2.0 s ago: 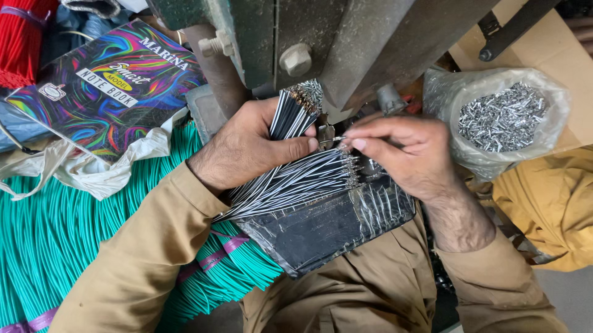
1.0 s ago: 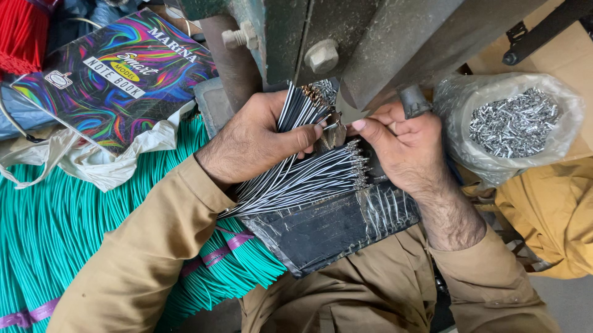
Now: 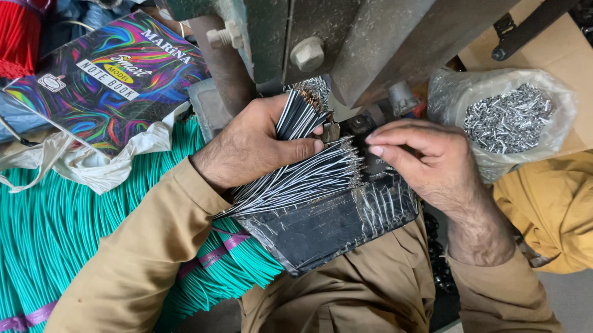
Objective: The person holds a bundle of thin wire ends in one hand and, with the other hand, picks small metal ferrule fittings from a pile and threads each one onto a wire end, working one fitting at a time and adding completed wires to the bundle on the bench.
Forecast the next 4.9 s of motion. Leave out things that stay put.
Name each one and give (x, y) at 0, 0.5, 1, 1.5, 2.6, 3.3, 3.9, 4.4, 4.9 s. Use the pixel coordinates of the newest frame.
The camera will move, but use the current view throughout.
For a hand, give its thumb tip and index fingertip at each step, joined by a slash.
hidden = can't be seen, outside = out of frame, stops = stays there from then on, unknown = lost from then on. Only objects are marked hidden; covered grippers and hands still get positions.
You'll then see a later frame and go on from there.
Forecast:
small silver ferrule: hidden hidden hidden hidden (344, 122) (328, 123) hidden hidden hidden
small silver ferrule: hidden hidden hidden hidden hidden hidden hidden (386, 134) (334, 122)
left hand: (325, 146)/(322, 132) (320, 140)/(323, 133) (316, 127)/(318, 126) (313, 131)/(312, 133) (318, 132)/(320, 125) (308, 133)/(313, 127) (318, 138)/(322, 111) (317, 135)/(319, 132) (314, 131)/(315, 132)
right hand: (377, 150)/(374, 139) (388, 137)/(390, 135) (352, 120)/(353, 117) (343, 126)/(345, 122) (359, 125)/(357, 118) (344, 125)/(348, 123) (399, 170)/(396, 152) (389, 140)/(387, 129) (348, 124)/(346, 117)

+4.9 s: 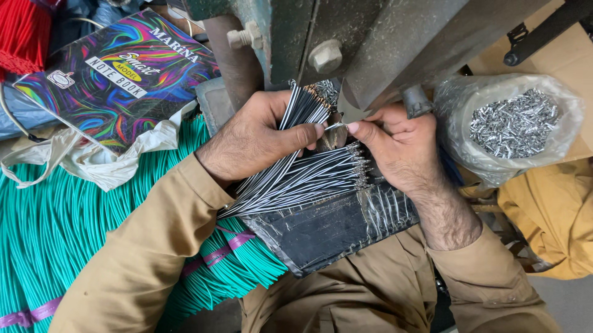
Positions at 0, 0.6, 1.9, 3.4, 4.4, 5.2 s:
small silver ferrule: (340, 124) (345, 139) hidden hidden hidden hidden
right hand: (354, 125)/(352, 119) (357, 144)/(354, 133) (352, 127)/(352, 123) (379, 171)/(378, 160) (352, 126)/(350, 120) (347, 126)/(346, 123)

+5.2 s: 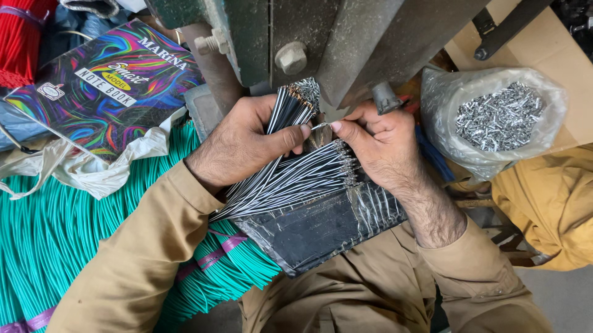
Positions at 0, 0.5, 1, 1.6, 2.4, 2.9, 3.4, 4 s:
small silver ferrule: hidden hidden hidden hidden hidden (352, 123) (331, 125) (326, 124)
left hand: (307, 133)/(303, 138) (309, 133)/(305, 137) (313, 151)/(310, 135) (312, 150)/(310, 136) (312, 143)/(313, 135) (308, 140)/(307, 134) (309, 133)/(307, 133) (307, 135)/(306, 132)
right hand: (336, 126)/(335, 123) (336, 126)/(333, 120) (465, 118)/(467, 110) (499, 102)/(500, 99) (383, 170)/(374, 159) (364, 132)/(362, 125) (341, 126)/(338, 118) (338, 125)/(340, 123)

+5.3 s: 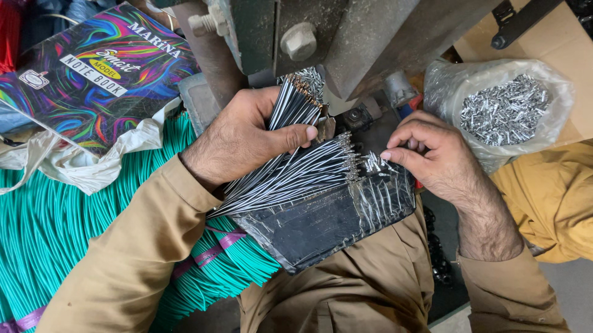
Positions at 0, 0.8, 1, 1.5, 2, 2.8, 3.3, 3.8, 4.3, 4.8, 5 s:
right hand: (386, 157)/(394, 148) (353, 116)/(353, 112) (348, 116)/(346, 109) (341, 119)/(344, 114) (387, 142)/(384, 134) (390, 131)/(386, 124) (344, 120)/(342, 110) (341, 121)/(343, 117) (375, 161)/(372, 145) (374, 129)/(371, 121) (348, 118)/(347, 118)

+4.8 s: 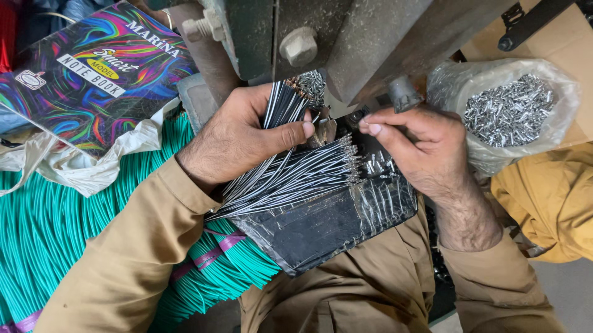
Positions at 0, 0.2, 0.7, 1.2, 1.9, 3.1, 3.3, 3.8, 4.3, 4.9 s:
small silver ferrule: hidden (338, 120) (332, 119) (348, 134) hidden hidden hidden hidden hidden hidden
right hand: (376, 130)/(373, 121) (350, 118)/(348, 118) (344, 117)/(345, 111) (361, 136)/(357, 125) (376, 151)/(373, 145) (342, 116)/(340, 110) (342, 119)/(345, 113) (380, 159)/(383, 144) (376, 123)/(369, 115) (345, 119)/(346, 109)

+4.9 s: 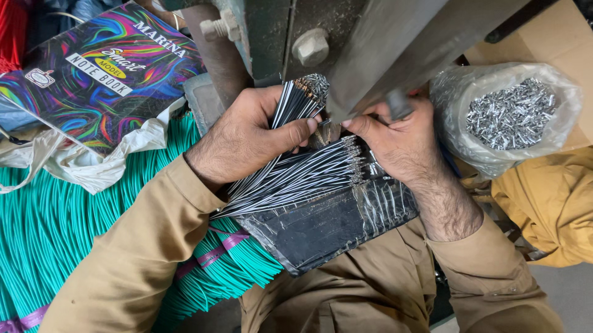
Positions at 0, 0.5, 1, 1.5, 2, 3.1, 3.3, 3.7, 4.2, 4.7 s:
small silver ferrule: hidden hidden hidden (369, 120) (341, 118) hidden hidden hidden hidden hidden
right hand: (348, 120)/(349, 111) (382, 158)/(376, 146) (379, 162)/(376, 147) (379, 123)/(373, 115) (354, 114)/(352, 109) (382, 166)/(379, 156) (380, 147)/(379, 141) (381, 147)/(376, 137) (390, 140)/(381, 123) (354, 114)/(356, 112)

